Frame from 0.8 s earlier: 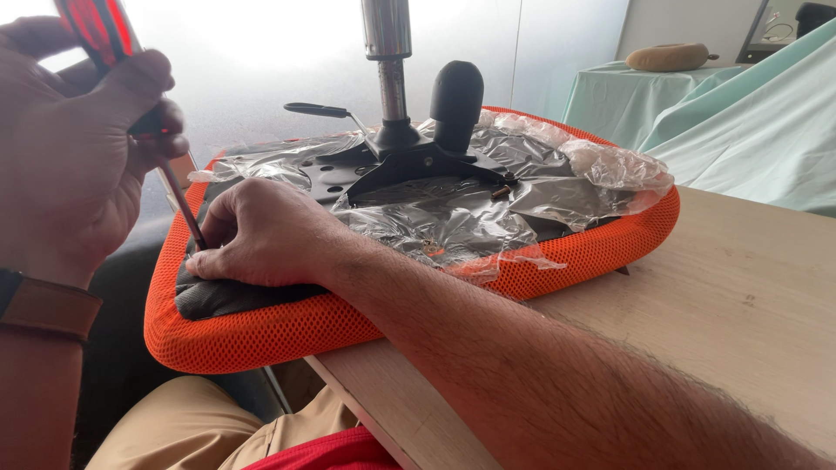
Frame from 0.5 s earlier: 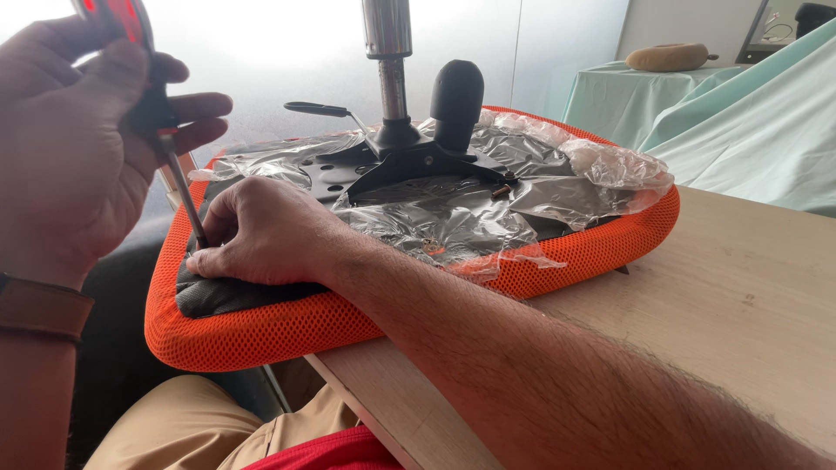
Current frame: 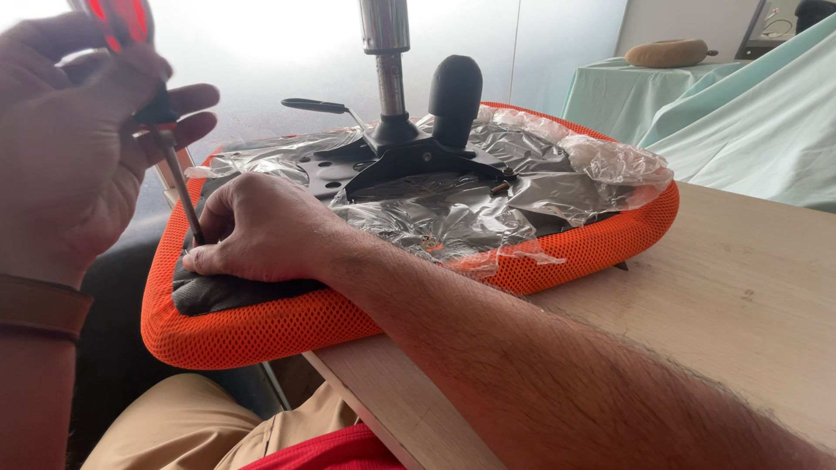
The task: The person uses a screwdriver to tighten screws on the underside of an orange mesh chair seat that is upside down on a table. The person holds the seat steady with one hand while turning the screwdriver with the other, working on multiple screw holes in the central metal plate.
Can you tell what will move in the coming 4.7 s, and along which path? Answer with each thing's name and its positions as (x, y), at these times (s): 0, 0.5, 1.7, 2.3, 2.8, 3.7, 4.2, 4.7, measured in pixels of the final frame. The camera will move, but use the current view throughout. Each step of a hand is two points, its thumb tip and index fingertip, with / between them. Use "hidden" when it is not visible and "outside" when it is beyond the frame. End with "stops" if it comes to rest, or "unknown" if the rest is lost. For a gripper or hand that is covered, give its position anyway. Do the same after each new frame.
red and black screwdriver: (154, 115) (149, 114) (135, 121) (138, 108) (136, 108) (119, 111) (119, 114) (109, 119)
left hand: (125, 52)/(137, 43) (137, 46)/(151, 33) (132, 30)/(135, 34) (80, 16)/(129, 19) (97, 11)/(130, 24) (114, 32)/(144, 58) (107, 24)/(142, 62) (83, 41)/(126, 49)

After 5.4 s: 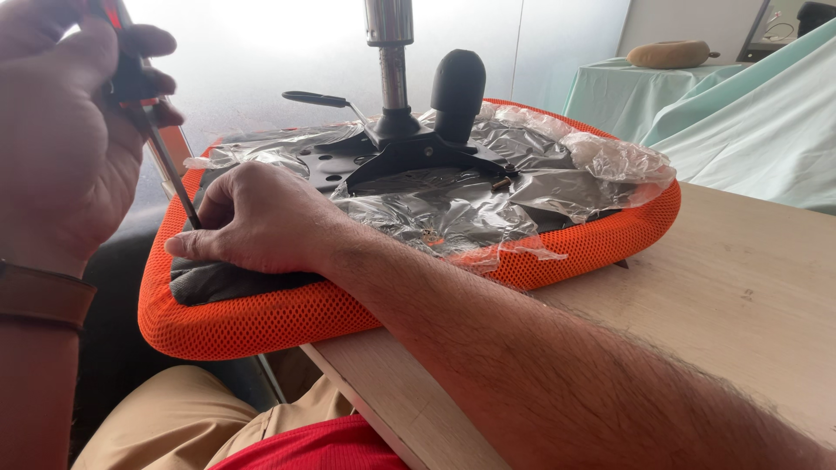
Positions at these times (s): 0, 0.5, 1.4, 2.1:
red and black screwdriver: (132, 95) (121, 92) (135, 107) (155, 87)
left hand: (92, 25)/(130, 28) outside (121, 20)/(141, 43) (123, 16)/outside
right hand: (169, 255)/(204, 241) (178, 251)/(207, 237) (177, 256)/(204, 239) (187, 242)/(198, 230)

